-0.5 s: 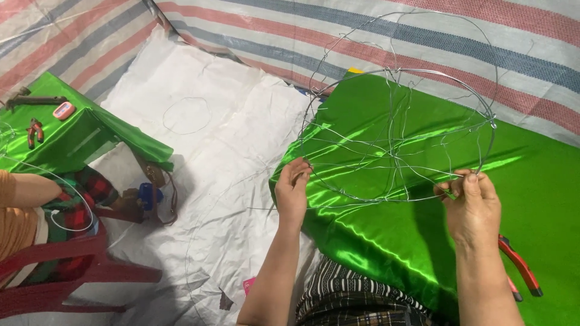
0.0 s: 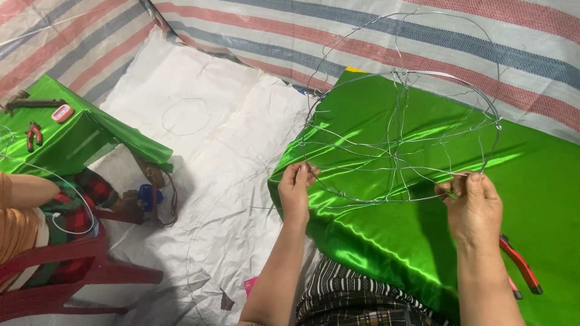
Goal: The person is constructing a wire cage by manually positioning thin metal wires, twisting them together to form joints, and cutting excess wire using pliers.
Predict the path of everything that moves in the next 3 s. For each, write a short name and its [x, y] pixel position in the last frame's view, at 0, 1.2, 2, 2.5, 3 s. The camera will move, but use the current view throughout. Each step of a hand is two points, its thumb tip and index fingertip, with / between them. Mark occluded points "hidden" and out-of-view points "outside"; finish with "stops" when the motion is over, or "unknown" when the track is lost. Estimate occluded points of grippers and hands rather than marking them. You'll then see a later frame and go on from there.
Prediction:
wire cage frame: [401, 127] [414, 123] [431, 121] stops
thin loose metal wire: [324, 207] [324, 207] [324, 207] [324, 207] [543, 199]
left hand: [303, 168]/[308, 166] [319, 171]/[324, 165] [220, 288]/[237, 296] [346, 204]/[338, 184] [347, 177]/[353, 182]
right hand: [473, 176]/[464, 188] [481, 172]/[474, 180] [499, 168]/[490, 168] [417, 219]/[432, 200] [476, 202]/[460, 194]

